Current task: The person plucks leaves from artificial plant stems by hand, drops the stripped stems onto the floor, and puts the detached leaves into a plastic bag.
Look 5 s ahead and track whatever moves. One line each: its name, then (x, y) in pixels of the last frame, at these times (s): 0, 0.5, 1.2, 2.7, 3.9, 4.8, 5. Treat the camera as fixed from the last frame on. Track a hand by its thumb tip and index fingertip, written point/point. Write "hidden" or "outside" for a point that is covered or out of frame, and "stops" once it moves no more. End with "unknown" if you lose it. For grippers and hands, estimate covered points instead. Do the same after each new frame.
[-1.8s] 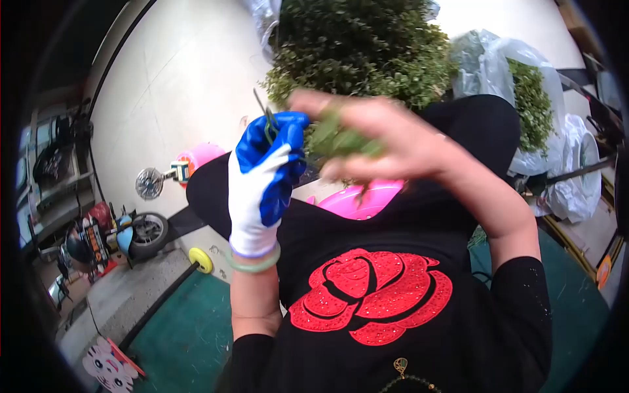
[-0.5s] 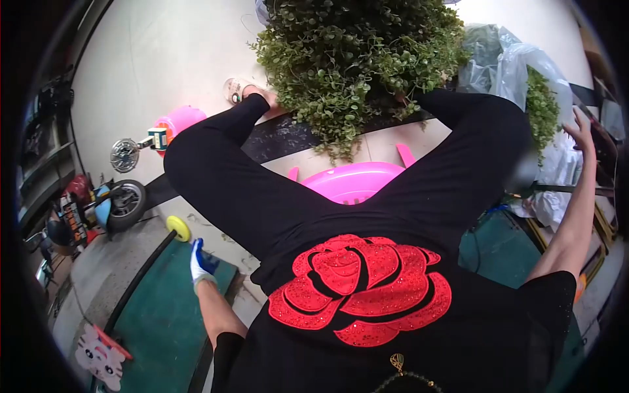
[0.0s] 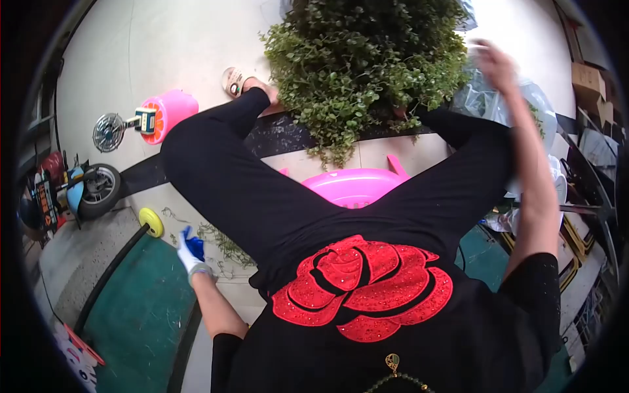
artificial plant stem: hidden (369, 83) (459, 118) (427, 227) (404, 139) (408, 198) (318, 184)
handful of green leaves: hidden hidden hidden hidden (427, 132) (457, 150) (534, 115)
left hand: (180, 231)/(189, 227) (281, 80)/(299, 81) (438, 141)/(427, 103) (376, 259)/(369, 238) (400, 106)/(396, 89) (382, 206)/(372, 200) (334, 154)/(332, 161)
right hand: (480, 61)/(474, 46) (388, 86)/(380, 73) (480, 108)/(468, 82) (481, 213)/(472, 200) (415, 154)/(408, 146) (463, 159)/(455, 156) (510, 119)/(500, 115)

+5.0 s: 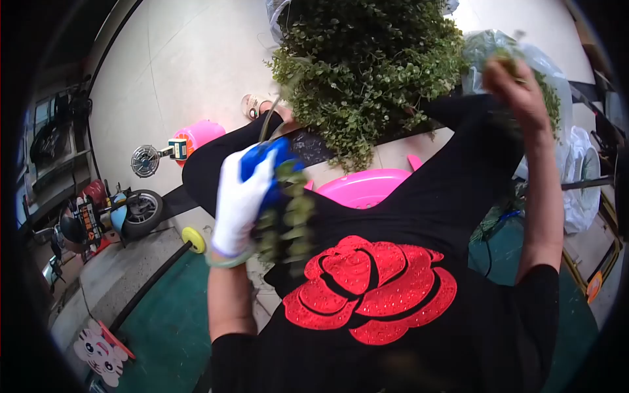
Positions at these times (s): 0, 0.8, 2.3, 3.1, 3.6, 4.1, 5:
artificial plant stem: (281, 177) (263, 56) hidden hidden hidden hidden hidden
handful of green leaves: (505, 65) (376, 125) hidden hidden hidden hidden hidden
artificial plant stem: hidden hidden hidden hidden (352, 50) (421, 110) hidden
left hand: (288, 150)/(294, 157) (292, 70)/(312, 75) (213, 233)/(215, 236) (242, 255)/(256, 265) (154, 213)/(163, 197) (415, 67)/(444, 59) (251, 264)/(249, 272)
right hand: (477, 78)/(469, 78) (362, 102)/(352, 114) (553, 119)/(559, 109) (481, 36)/(482, 24) (371, 62)/(369, 51) unknown

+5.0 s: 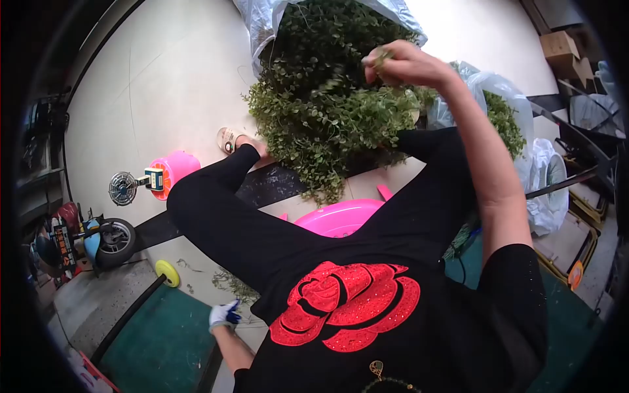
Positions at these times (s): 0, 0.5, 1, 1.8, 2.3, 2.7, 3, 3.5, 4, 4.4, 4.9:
artificial plant stem: (378, 86) (366, 186) (356, 221) (356, 243) (333, 216) (328, 170) (326, 182) (330, 178) (351, 151) (340, 174) (331, 194)
handful of green leaves: hidden hidden hidden hidden hidden hidden hidden hidden hidden (385, 224) (361, 178)
left hand: (232, 297)/(230, 305) (315, 207)/(308, 126) (349, 212)/(356, 197) (338, 222)/(337, 206) (314, 180)/(310, 169) (231, 164)/(251, 167) (255, 178)/(268, 171) (310, 153)/(331, 137) (329, 160)/(343, 154) (271, 206)/(287, 216) (262, 169)/(273, 204)
right hand: (365, 64)/(374, 81) (430, 31)/(369, 81) (466, 116)/(449, 80) (399, 201)/(395, 209) (354, 213)/(332, 169) (420, 158)/(411, 155) (430, 142)/(419, 135) (347, 188)/(337, 156) (341, 193)/(344, 189) (383, 230)/(380, 225) (355, 207)/(343, 175)

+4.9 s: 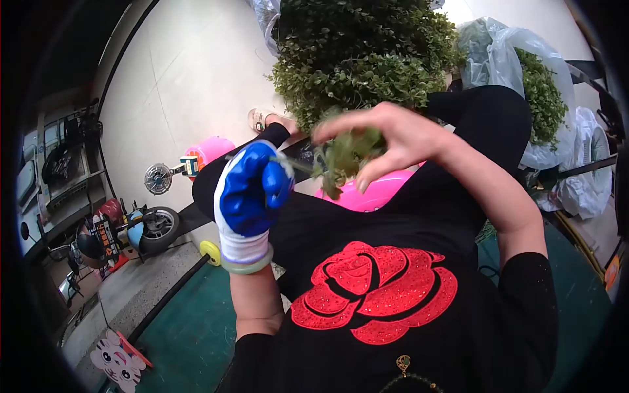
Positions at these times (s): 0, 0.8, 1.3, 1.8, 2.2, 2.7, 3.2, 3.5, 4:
artificial plant stem: (324, 165) (346, 166) (341, 169) (345, 136) (333, 158) (336, 158) (342, 169) (279, 237) (249, 116)
handful of green leaves: (362, 145) (365, 136) (465, 76) (385, 147) (380, 156) (370, 141) (380, 168) (413, 204) (349, 144)
left hand: (245, 146)/(262, 179) (327, 171)/(333, 164) (306, 161)/(307, 150) (330, 139)/(327, 139) (319, 172)/(335, 176) (341, 194)/(337, 160) (343, 202)/(341, 193) (298, 218)/(299, 213) (299, 110)/(302, 99)
right hand: (358, 178)/(342, 143) (349, 145)/(351, 138) (431, 74)/(425, 65) (360, 179)/(381, 144) (368, 167)/(362, 162) (361, 165)/(355, 154) (383, 184)/(378, 172) (418, 190)/(410, 180) (333, 176)/(333, 166)

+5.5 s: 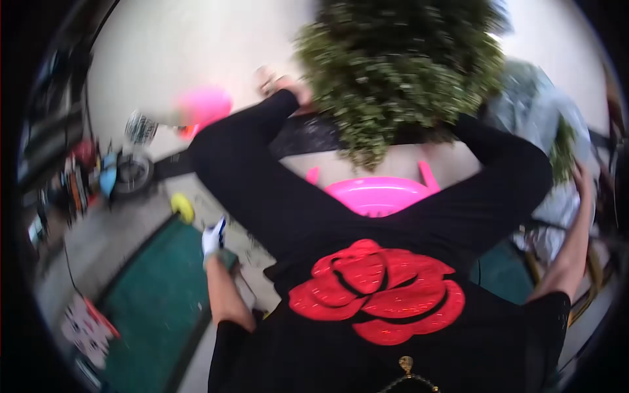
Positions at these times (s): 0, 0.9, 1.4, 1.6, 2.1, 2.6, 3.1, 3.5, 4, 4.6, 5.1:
artificial plant stem: hidden (478, 62) (581, 195) (561, 179) (560, 148) (391, 142) (389, 291) (364, 277) (410, 190) (402, 179) (410, 202)
handful of green leaves: hidden hidden hidden hidden hidden hidden hidden hidden (443, 193) (440, 199) (436, 227)
left hand: (221, 218)/(215, 227) (152, 198)/(170, 189) (539, 176)/(545, 134) (473, 158)/(480, 141) (439, 129)/(425, 45) (374, 145)/(389, 135) (380, 257)/(401, 237) (369, 254)/(372, 255) (388, 167)/(396, 163) (376, 179)/(385, 166) (382, 223)/(391, 208)
right hand: (572, 165)/(574, 154) (481, 51)/(474, 33) unknown

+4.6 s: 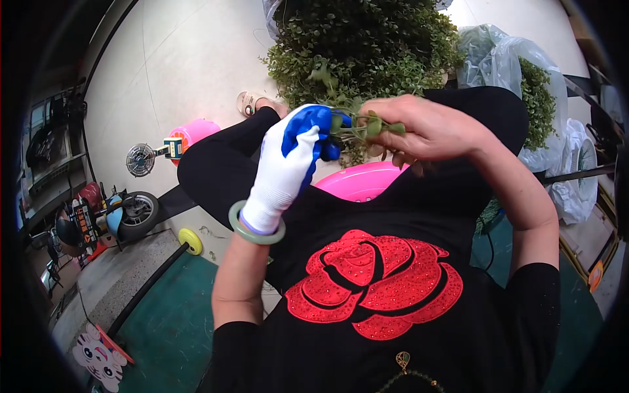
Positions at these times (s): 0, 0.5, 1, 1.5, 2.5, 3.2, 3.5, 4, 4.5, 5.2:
artificial plant stem: (346, 123) (353, 136) (356, 150) (338, 150) (343, 131) hidden hidden hidden hidden hidden
handful of green leaves: (388, 133) (392, 158) (387, 165) (436, 111) (413, 122) (393, 57) (387, 58) (373, 62) (534, 58) (466, 109)
artificial plant stem: hidden hidden hidden hidden hidden hidden (344, 104) (339, 61) (333, 80) (392, 134)
left hand: (320, 126)/(331, 119) (325, 152)/(338, 146) (319, 169)/(331, 202) (277, 138)/(301, 164) (303, 162)/(310, 187) (282, 92)/(300, 85) (224, 90)/(241, 82) (314, 83)/(313, 56) (280, 107)/(291, 103) (309, 135)/(316, 86)
right hand: (375, 141)/(365, 134) (363, 182)/(387, 174) (374, 188)/(376, 172) (411, 120)/(387, 109) (396, 140)/(379, 110) (371, 70)/(367, 67) (350, 119)/(346, 105) (364, 73)/(357, 57) (536, 29)/(507, 6) (442, 148)/(447, 129)

